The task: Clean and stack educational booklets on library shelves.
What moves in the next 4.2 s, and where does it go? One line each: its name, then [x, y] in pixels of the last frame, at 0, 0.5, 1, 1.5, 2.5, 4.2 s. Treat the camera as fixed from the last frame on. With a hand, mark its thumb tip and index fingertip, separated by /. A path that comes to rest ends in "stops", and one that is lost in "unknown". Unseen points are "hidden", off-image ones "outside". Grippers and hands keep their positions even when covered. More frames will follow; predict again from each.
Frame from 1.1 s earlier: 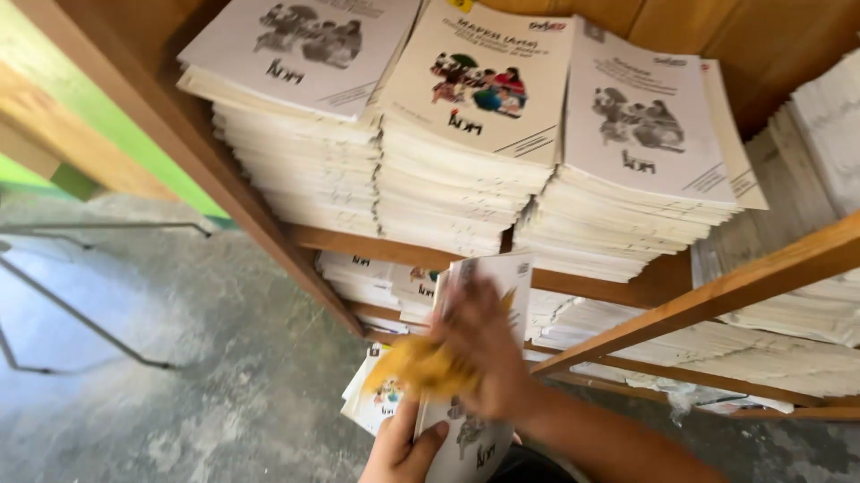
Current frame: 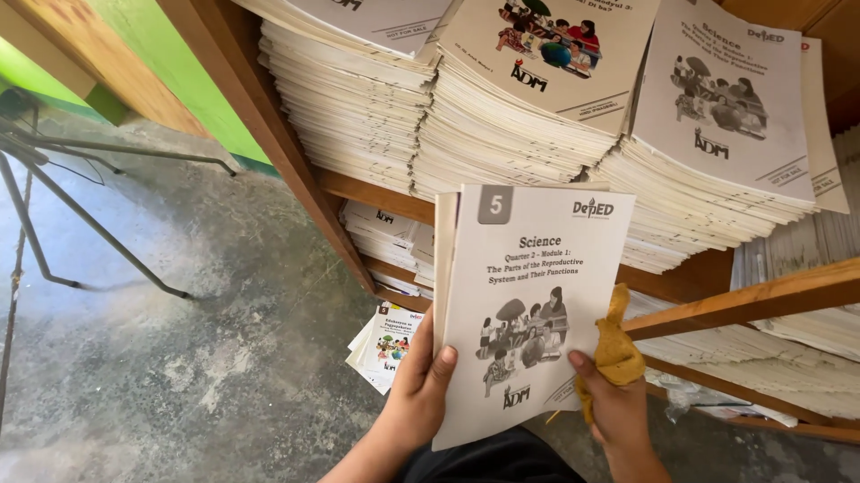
yellow cleaning cloth: [614, 352] [749, 401] [501, 422] [462, 324] [528, 345] [518, 85]
black-and-white Science booklet: [529, 317] [693, 257] [525, 269] [535, 310] [507, 308] [541, 4]
color-illustrated Edukasyong booklet with purple 5 tab: hidden [424, 271] [467, 239] [464, 262] [458, 301] [406, 308]
left hand: [449, 350]/[440, 300] [400, 329]/[388, 292] [474, 358]/[471, 320] [495, 378]/[501, 362] [465, 349]/[470, 306] [383, 341]/[388, 317]
right hand: [576, 356]/[598, 325] [689, 362]/[742, 346] [480, 407]/[488, 356] [468, 339]/[468, 281] [505, 368]/[503, 358] [515, 127]/[532, 77]

